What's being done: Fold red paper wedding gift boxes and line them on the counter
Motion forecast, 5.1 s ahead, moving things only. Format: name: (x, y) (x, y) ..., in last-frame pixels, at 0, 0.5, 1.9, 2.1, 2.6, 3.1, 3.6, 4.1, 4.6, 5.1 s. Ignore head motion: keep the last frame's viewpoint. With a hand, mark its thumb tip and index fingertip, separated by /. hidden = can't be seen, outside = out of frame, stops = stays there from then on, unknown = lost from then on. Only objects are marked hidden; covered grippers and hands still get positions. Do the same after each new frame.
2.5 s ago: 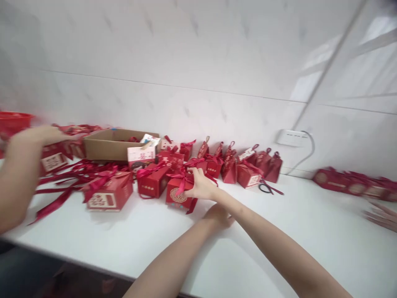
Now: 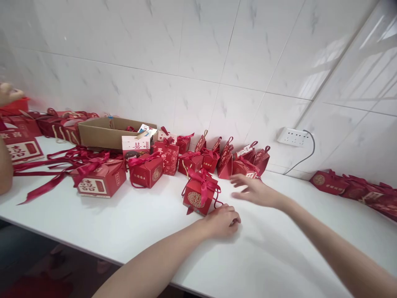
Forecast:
red hexagonal gift box with ribbon bow: (200, 194) (233, 193) (230, 202) stops
left hand: (235, 224)/(239, 224) (238, 224)/(243, 223) (223, 187)/(226, 187) (223, 187)/(223, 186) (223, 187)/(222, 181) (224, 186)/(221, 184) (224, 186)/(222, 181) (224, 187)/(222, 184) (223, 187)/(220, 183) (223, 186)/(218, 183)
right hand: (231, 192)/(228, 180) (238, 207)/(239, 176) (241, 201)/(246, 198) (239, 201)/(245, 197) stops

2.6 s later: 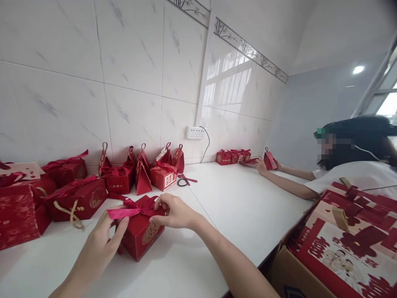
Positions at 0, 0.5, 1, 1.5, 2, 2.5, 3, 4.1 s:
right hand: (149, 223)/(157, 213) (149, 224)/(157, 213) (148, 224)/(157, 213) (149, 222)/(157, 212) (149, 222)/(157, 212) (149, 222)/(157, 212) (149, 223)/(156, 212) (166, 193)/(166, 197)

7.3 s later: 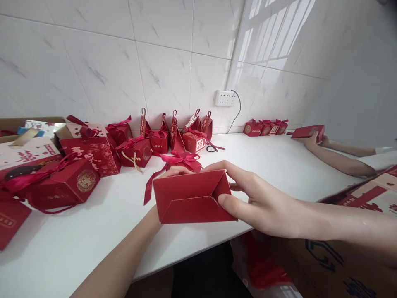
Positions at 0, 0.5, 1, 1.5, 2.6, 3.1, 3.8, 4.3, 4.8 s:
red triangular gift box with gold lettering: (194, 197) (188, 191) (210, 203) (238, 135) (215, 133) stops
red hexagonal gift box with ribbon bow: hidden hidden (183, 165) (181, 169) (184, 172) (182, 173) (179, 173) (187, 178) (13, 225)
right hand: (218, 196)/(208, 189) (231, 171)/(202, 165) (218, 177)/(212, 185) (244, 136)/(244, 136) unknown

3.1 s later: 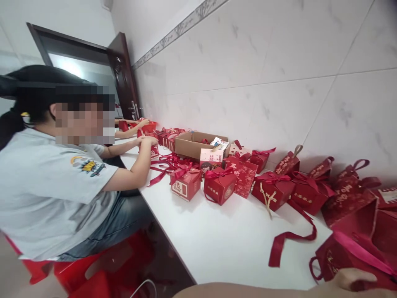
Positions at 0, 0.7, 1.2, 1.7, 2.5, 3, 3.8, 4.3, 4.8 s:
red hexagonal gift box with ribbon bow: (376, 285) (367, 279) outside (208, 194) (205, 196) stops
red and white gift box with cartoon couple: (212, 159) (212, 159) (212, 159) (212, 159) (212, 159) (212, 159) (228, 132) outside outside

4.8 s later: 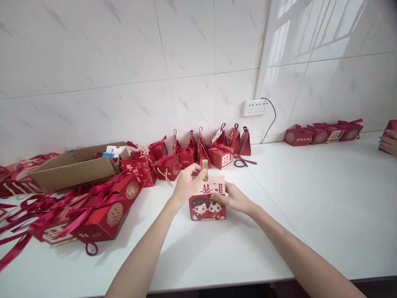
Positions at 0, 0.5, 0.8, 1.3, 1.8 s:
red and white gift box with cartoon couple: (208, 200) (211, 207) (215, 211) (219, 212) (220, 213)
left hand: (207, 170)/(205, 175) (204, 172)/(203, 178) (210, 178)/(206, 184) (212, 180)/(209, 187) (217, 186)/(216, 185)
right hand: (210, 194)/(209, 191) (216, 190)/(218, 176) (219, 189)/(214, 186) (219, 188)/(220, 181) (221, 185)/(224, 184)

